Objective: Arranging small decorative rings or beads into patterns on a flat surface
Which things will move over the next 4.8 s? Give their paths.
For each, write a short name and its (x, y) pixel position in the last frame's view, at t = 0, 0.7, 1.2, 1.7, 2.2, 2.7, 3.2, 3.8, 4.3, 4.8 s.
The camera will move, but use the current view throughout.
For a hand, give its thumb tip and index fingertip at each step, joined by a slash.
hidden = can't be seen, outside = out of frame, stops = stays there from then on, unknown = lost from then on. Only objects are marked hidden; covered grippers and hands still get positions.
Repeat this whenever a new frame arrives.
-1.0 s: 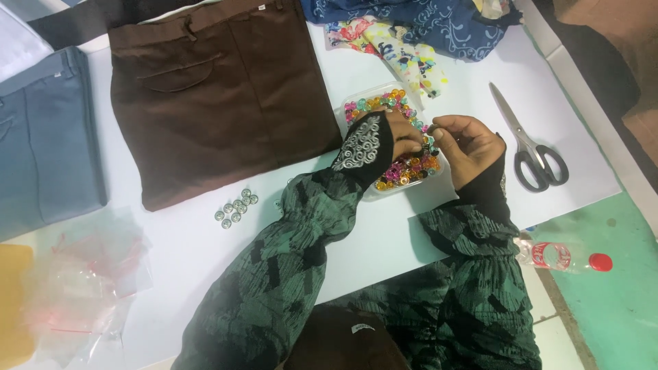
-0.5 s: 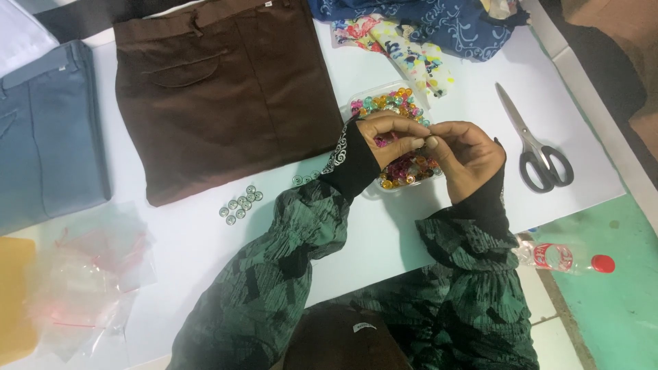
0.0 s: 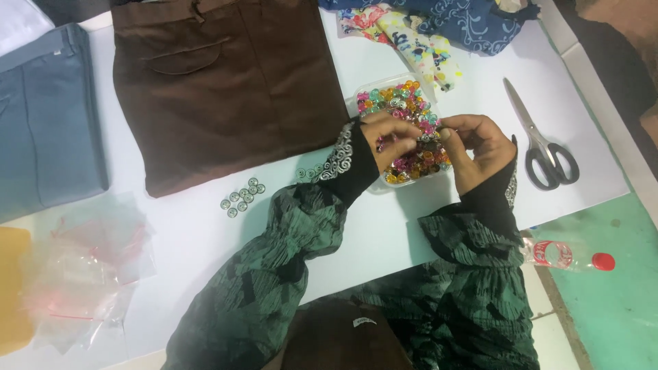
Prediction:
round silver button with dark rim: (439, 128) (446, 145) (447, 147) (446, 146) (443, 148) (448, 146) (446, 148) hidden hidden (215, 224)
round silver button with dark rim: hidden hidden hidden hidden hidden hidden hidden (221, 194) (213, 213) (218, 212)
left hand: (417, 142)/(422, 134) (409, 159)/(420, 146) (415, 162)/(422, 153) (422, 151)/(427, 148) (416, 138)/(424, 128) (434, 138)/(435, 132) (438, 148)/(438, 143) (219, 199)/(220, 194) (204, 220)/(207, 220) (208, 220)/(212, 211)
right hand: (442, 129)/(446, 122) (449, 146)/(453, 139) (453, 147)/(457, 141) (451, 147)/(455, 141) (446, 148)/(451, 141) (454, 146)/(459, 140) (450, 148)/(454, 142) (287, 210)/(280, 207) (222, 227)/(224, 227) (221, 227)/(217, 221)

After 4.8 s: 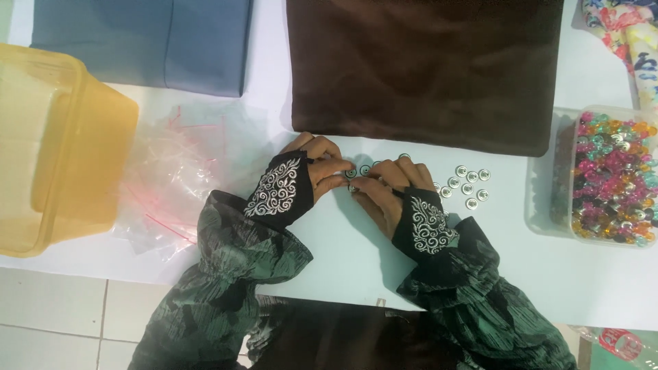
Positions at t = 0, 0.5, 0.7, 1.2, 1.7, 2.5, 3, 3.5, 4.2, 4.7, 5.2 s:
round silver button with dark rim: (351, 172) (352, 172) (352, 172) (352, 172) (352, 172) (352, 172) (352, 172) (352, 172) (352, 172) (356, 172) (377, 171)
round silver button with dark rim: hidden (403, 166) (403, 167) (404, 169) (403, 163) (401, 155) (402, 153) hidden hidden hidden hidden
left hand: (341, 178)/(347, 169) (354, 196)/(355, 163) (361, 194)/(360, 162) (363, 190)/(366, 163) (364, 190)/(367, 162) (363, 187)/(366, 160) (362, 188)/(366, 159) (362, 188)/(366, 157) (353, 190)/(355, 162) (362, 182)/(362, 166) (386, 189)/(386, 173)
right hand: (360, 194)/(360, 187) (411, 175)/(401, 157) (411, 174)/(400, 155) (415, 172)/(411, 161) (408, 176)/(399, 166) (422, 170)/(414, 154) (420, 163)/(415, 151) (393, 177)/(380, 169) (379, 179)/(373, 174) (398, 174)/(392, 165) (513, 170)/(509, 158)

